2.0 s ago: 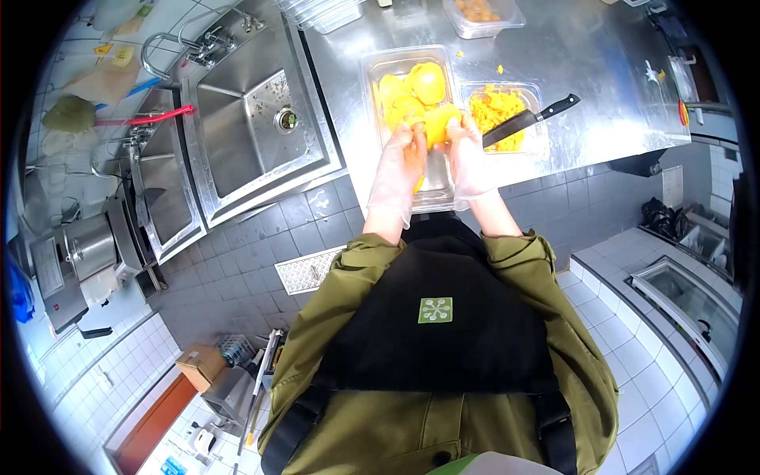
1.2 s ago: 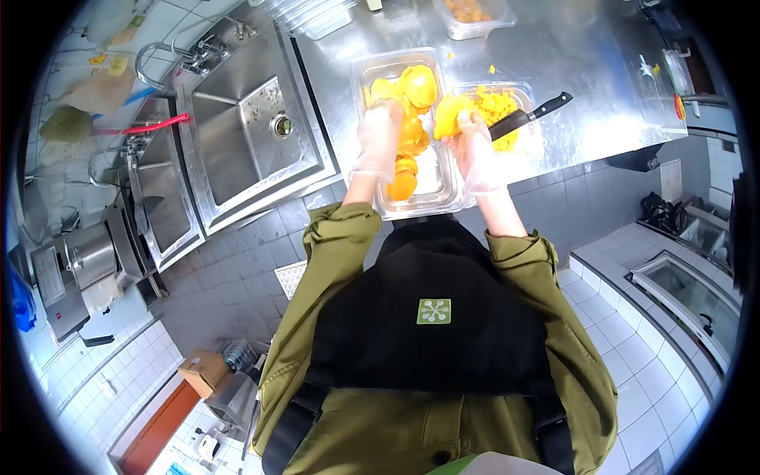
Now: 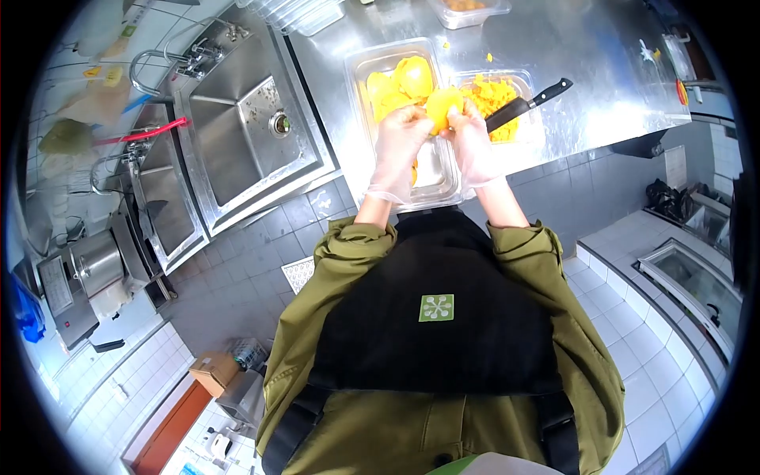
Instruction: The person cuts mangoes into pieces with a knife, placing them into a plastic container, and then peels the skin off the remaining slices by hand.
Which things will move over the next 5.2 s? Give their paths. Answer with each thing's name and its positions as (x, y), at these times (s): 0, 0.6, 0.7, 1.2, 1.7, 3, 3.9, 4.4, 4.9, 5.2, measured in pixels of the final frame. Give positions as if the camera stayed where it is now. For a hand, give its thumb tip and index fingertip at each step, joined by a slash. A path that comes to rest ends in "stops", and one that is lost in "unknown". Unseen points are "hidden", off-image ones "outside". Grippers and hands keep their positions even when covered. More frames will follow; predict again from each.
mango slice: (443, 108) (445, 109) (449, 106) (448, 110) (449, 105) (446, 98) (446, 119) (436, 135) (447, 128) (420, 136)
mango peel: hidden hidden hidden hidden hidden hidden hidden (402, 105) (409, 122) (378, 129)
left hand: (430, 123)/(432, 122) (424, 117)/(429, 120) (426, 118)/(432, 119) (438, 133)/(430, 130) (426, 126)/(427, 119) (427, 122)/(419, 116) (431, 136)/(427, 128) (393, 104)/(397, 103) (402, 127)/(407, 121) (367, 127)/(373, 123)
right hand: (451, 110)/(444, 98) (449, 112)/(442, 96) (454, 108)/(448, 93) (455, 110)/(450, 98) (455, 107)/(450, 95) (445, 107)/(442, 89) (434, 116)/(430, 92) (445, 119)/(430, 101) (450, 126)/(444, 107) (428, 130)/(422, 110)

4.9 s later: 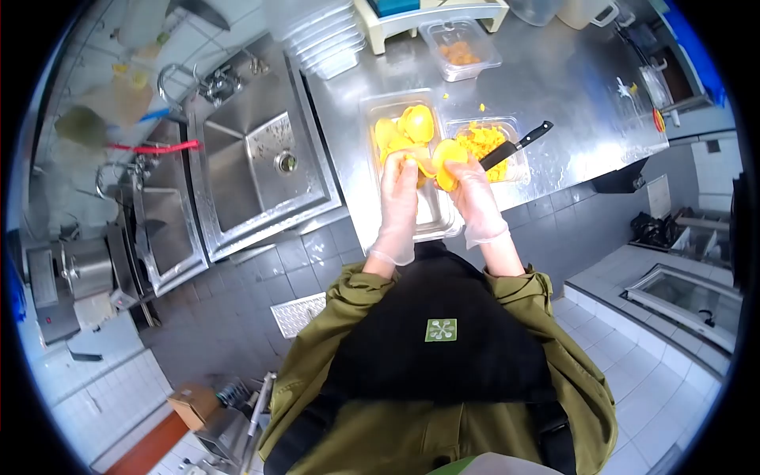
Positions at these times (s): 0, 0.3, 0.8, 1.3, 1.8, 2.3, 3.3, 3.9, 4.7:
mango slice: (450, 162) (436, 167) (460, 166) (458, 172) (438, 191) (422, 210) (428, 214) stops
mango slice: hidden hidden (400, 211) (400, 211) (403, 210) (406, 209) (421, 196) (426, 193) (436, 188)
mango peel: (418, 158) (393, 162) (377, 138) (397, 128) (388, 131) (388, 131) (388, 131) hidden hidden
left hand: (412, 161)/(416, 158) (384, 159)/(389, 156) (367, 127)/(375, 125) (391, 121)/(388, 115) (412, 196)/(406, 193) (407, 206)/(404, 200) (406, 202)/(407, 192) (408, 207)/(407, 200) (420, 211)/(424, 203)
right hand: (451, 161)/(447, 146) (434, 164)/(428, 149) (455, 161)/(451, 148) (460, 164)/(450, 155) (445, 192)/(444, 188) (429, 213)/(423, 202) (421, 203)/(412, 190) (427, 203)/(418, 194) (442, 188)/(424, 171)

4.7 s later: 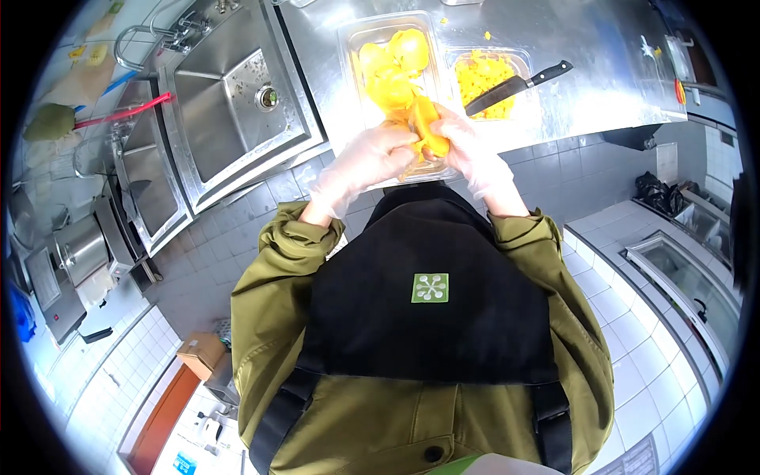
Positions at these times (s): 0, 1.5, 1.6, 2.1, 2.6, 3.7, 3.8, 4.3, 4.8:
mango slice: (429, 127) (433, 107) (433, 105) (432, 93) (427, 96) (444, 97) (445, 97) (445, 104) (439, 105)
left hand: (409, 154)/(414, 143) (386, 71)/(388, 69) (383, 79)/(379, 79) (411, 95)/(417, 89) (401, 104)/(405, 102) (419, 122)/(415, 122) (412, 123)/(412, 129) (405, 95)/(422, 92) (418, 109)/(411, 101)
right hand: (436, 127)/(415, 105) (438, 120)/(428, 102) (437, 117)/(428, 100) (435, 107)/(433, 91) (435, 110)/(425, 90) (445, 91)/(433, 76) (450, 93)/(436, 78) (443, 111)/(429, 81) (434, 116)/(421, 87)

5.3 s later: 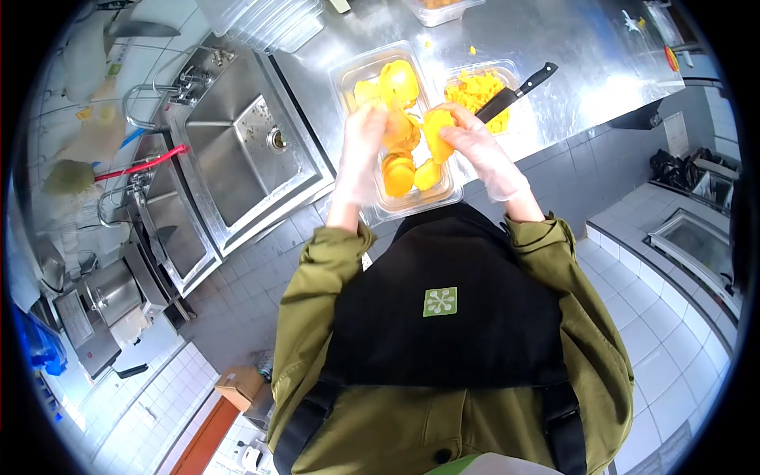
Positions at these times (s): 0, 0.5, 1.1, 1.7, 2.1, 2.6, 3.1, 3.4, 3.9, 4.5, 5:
mango slice: (438, 133) (424, 172) (427, 176) stops
mango slice: (398, 177) (398, 176) (397, 175) (410, 157) (419, 156) (421, 138) (433, 127) (437, 131) (428, 158) (432, 142) (437, 144)
left hand: (388, 111)/(393, 107) (403, 173)/(405, 165) (395, 178)/(390, 167) (395, 167)/(391, 161) (400, 173)/(404, 166) (408, 164)/(409, 162) (420, 155)/(417, 154) (413, 159)/(409, 159) (342, 102)/(340, 105) (412, 144)/(412, 137) (413, 153)/(412, 147)
right hand: (441, 136)/(430, 115) (429, 185)/(433, 182) (402, 185)/(402, 169) (407, 167)/(399, 150) (420, 157)/(410, 146) (432, 128)/(409, 118) (440, 135)/(421, 109) (436, 145)/(423, 119) (431, 172)/(420, 142) (435, 151)/(434, 132) (435, 151)/(431, 134)

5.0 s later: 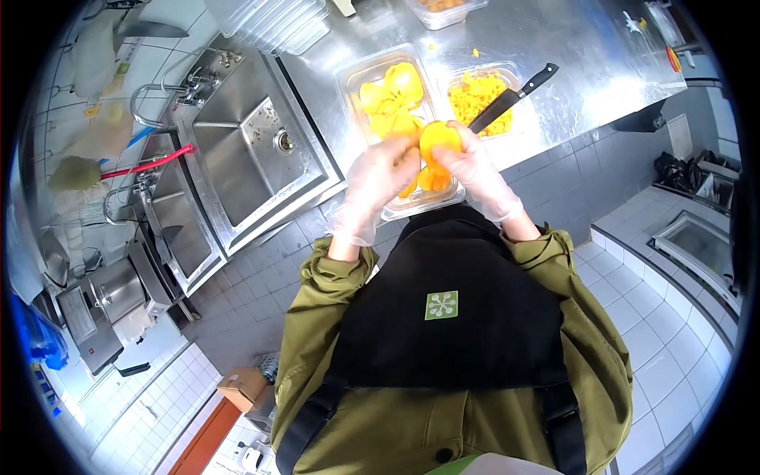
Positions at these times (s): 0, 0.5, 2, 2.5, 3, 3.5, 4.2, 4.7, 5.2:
mango slice: (439, 142) (439, 157) (416, 146) (423, 157) hidden hidden hidden hidden hidden
large mango slice: (406, 180) (406, 180) hidden (404, 172) (415, 174) (427, 168) (432, 163) (432, 162) (411, 119)
left hand: (415, 151)/(415, 146) (420, 156)/(423, 144) (405, 169)/(410, 160) (402, 179)/(399, 162) (395, 171)/(393, 153) (403, 170)/(409, 159) (406, 164)/(414, 158) (407, 162)/(412, 163) (390, 147)/(395, 146)
right hand: (438, 149)/(433, 133) (437, 170)/(432, 151) (420, 146)/(420, 142) (439, 149)/(434, 137) (408, 169)/(402, 153) (417, 159)/(409, 154) (413, 155)/(408, 151) (412, 154)/(404, 149) (416, 127)/(409, 113)

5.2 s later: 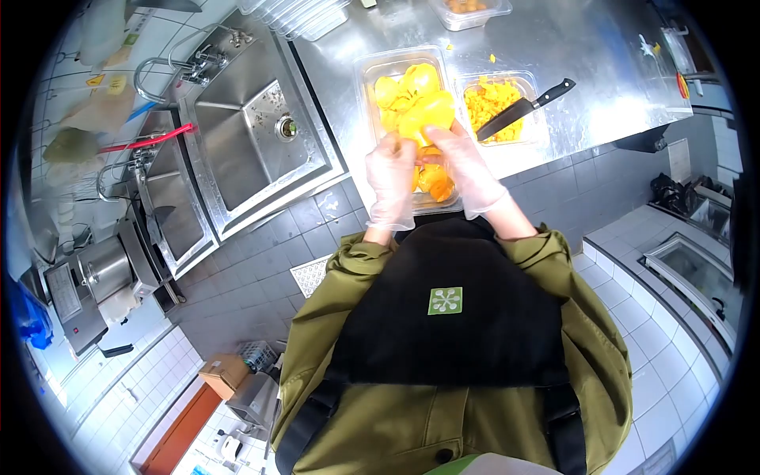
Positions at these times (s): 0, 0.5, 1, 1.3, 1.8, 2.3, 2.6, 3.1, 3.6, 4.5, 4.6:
large mango slice: (429, 118) (443, 136) (447, 130) (436, 132) (445, 141) (441, 148) (439, 148) (438, 138) (456, 117) (441, 106) (435, 113)
left hand: (404, 143)/(409, 142) (424, 175)/(421, 172) (420, 162)/(430, 153) (423, 159)/(423, 157) (433, 160)/(437, 160) (421, 142)/(425, 137) (419, 142)/(413, 132) (399, 133)/(401, 126) (431, 168)/(435, 156) (416, 117)/(411, 99) (416, 110)/(413, 94)
right hand: (435, 126)/(427, 112) (449, 139)/(430, 118) (451, 140)/(444, 108) (439, 142)/(436, 109) (454, 141)/(431, 122) (449, 154)/(433, 127) (447, 157)/(431, 125) (450, 144)/(437, 124) (466, 107)/(454, 95) (448, 105)/(449, 85) (437, 114)/(434, 90)

